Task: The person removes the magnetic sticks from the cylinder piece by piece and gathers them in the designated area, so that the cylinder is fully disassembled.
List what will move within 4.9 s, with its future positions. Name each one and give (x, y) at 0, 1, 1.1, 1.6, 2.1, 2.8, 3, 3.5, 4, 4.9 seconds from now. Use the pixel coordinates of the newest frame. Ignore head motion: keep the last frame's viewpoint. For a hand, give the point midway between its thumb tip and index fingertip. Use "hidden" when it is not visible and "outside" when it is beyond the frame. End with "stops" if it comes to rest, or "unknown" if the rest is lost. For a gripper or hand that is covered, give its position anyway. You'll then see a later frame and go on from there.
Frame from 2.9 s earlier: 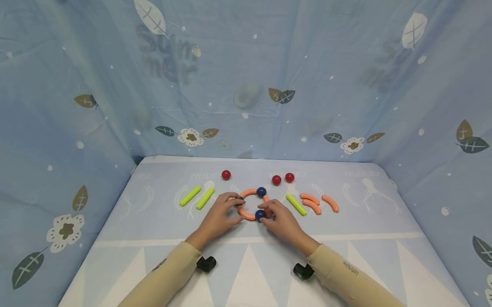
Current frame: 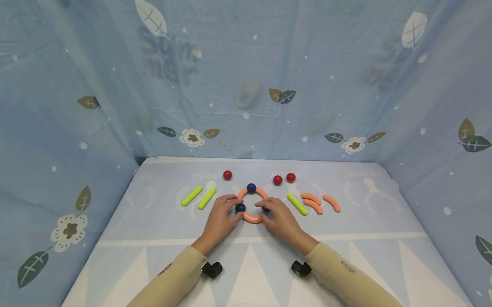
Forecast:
curved orange magnetic stick: (252, 219) (250, 219) (250, 219) (254, 222) (282, 224) (313, 224) stops
right hand: (256, 211) (244, 219) (244, 219) (249, 222) (277, 226) (308, 224) (310, 224) (310, 222) (301, 216) (264, 203)

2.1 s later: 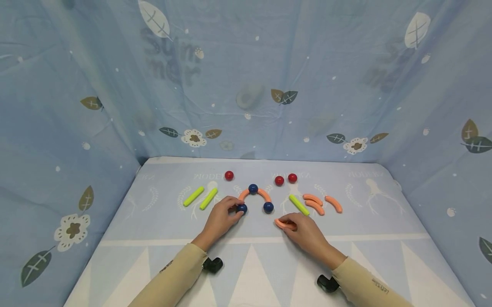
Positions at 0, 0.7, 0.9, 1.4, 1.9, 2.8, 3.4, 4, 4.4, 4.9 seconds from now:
blue magnetic ball: (253, 188) (253, 188) (253, 188) (253, 188) (253, 188) (253, 189) (247, 194) stops
blue magnetic ball: (242, 209) (242, 208) (242, 209) (242, 209) (242, 208) (242, 209) (240, 217) (238, 221) stops
curved orange magnetic stick: (284, 225) (315, 224) stops
curved orange magnetic stick: (264, 194) (264, 194) (264, 194) (264, 194) (264, 194) (265, 195) (260, 198) (257, 201) stops
curved orange magnetic stick: (244, 194) (244, 194) (244, 194) (244, 194) (244, 194) (244, 195) (239, 201) (237, 207) (235, 211) (233, 216)
left hand: (242, 209) (242, 209) (241, 209) (241, 209) (242, 209) (241, 206) (240, 201) (252, 198) (255, 202) (255, 202)
right hand: (278, 226) (310, 225) (312, 224) (312, 223) (303, 217) (265, 204) (260, 207) (259, 209) (259, 213) (258, 214)

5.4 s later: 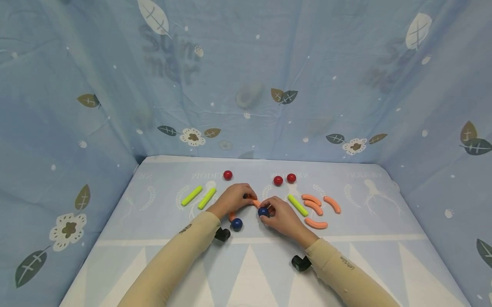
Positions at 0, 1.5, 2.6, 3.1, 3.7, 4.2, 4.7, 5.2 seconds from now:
blue magnetic ball: (263, 212) (265, 175) (256, 174) stops
left hand: (253, 202) (255, 201) (255, 202) (249, 200) (239, 197) (240, 199) (243, 201) (244, 202)
right hand: (258, 213) (262, 176) (265, 182) (263, 191) (253, 199) (249, 201) (252, 206) (252, 206)

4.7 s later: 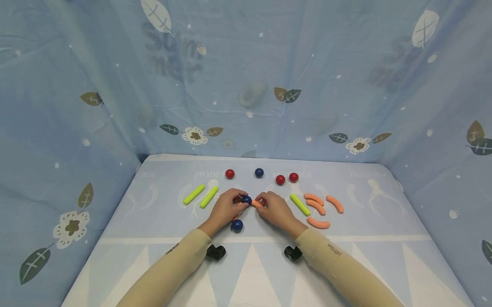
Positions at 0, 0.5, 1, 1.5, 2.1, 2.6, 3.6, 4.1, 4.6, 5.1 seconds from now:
blue magnetic ball: (246, 200) (247, 201) (247, 201) (247, 201) (247, 201) (247, 202) (256, 201) (259, 208) (259, 209) (260, 197)
blue magnetic ball: (237, 225) (237, 226) (236, 226) (236, 226) (235, 226) (236, 226) (235, 219) (235, 208) (234, 207) hidden
curved orange magnetic stick: (259, 206) (260, 206) (274, 202) (278, 201) (278, 201) (280, 202) (284, 204) (284, 204) (284, 204) hidden
curved orange magnetic stick: (235, 217) (236, 218) (236, 217) (236, 217) (236, 218) (237, 213) (242, 205) stops
right hand: (254, 205) (254, 205) (268, 201) (274, 202) (272, 198) (255, 200) (250, 203) (252, 209) (252, 210) (255, 198)

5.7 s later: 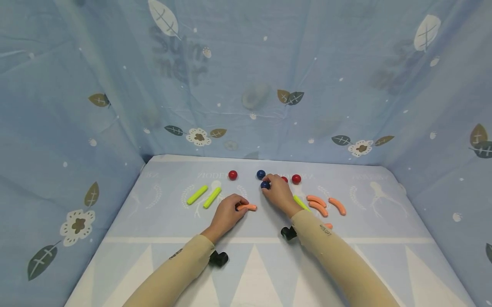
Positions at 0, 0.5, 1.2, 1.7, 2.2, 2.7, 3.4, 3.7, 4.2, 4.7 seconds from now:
right hand: (261, 185) (262, 185) (263, 186) (262, 187) (260, 195) (254, 205) (248, 211) (249, 213) stops

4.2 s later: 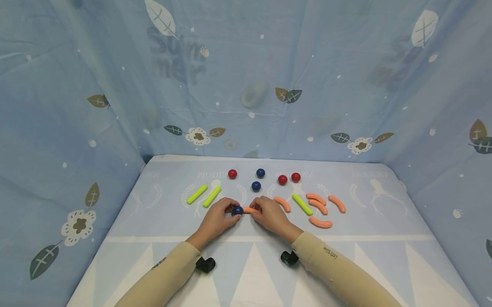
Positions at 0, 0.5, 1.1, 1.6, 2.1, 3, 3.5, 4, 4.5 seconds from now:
blue magnetic ball: (238, 211) (238, 211) (238, 202) (240, 187) (243, 184) stops
curved orange magnetic stick: (251, 210) (252, 211) (255, 213) (255, 213) (255, 212) (255, 213) (264, 215) (287, 218) (293, 220)
left hand: (238, 212) (238, 212) (238, 203) (240, 188) (241, 184) (239, 187) (239, 196) (237, 203) (237, 205)
right hand: (249, 212) (250, 213) (252, 214) (252, 214) (252, 214) (253, 214) (261, 216) (285, 220) (290, 222)

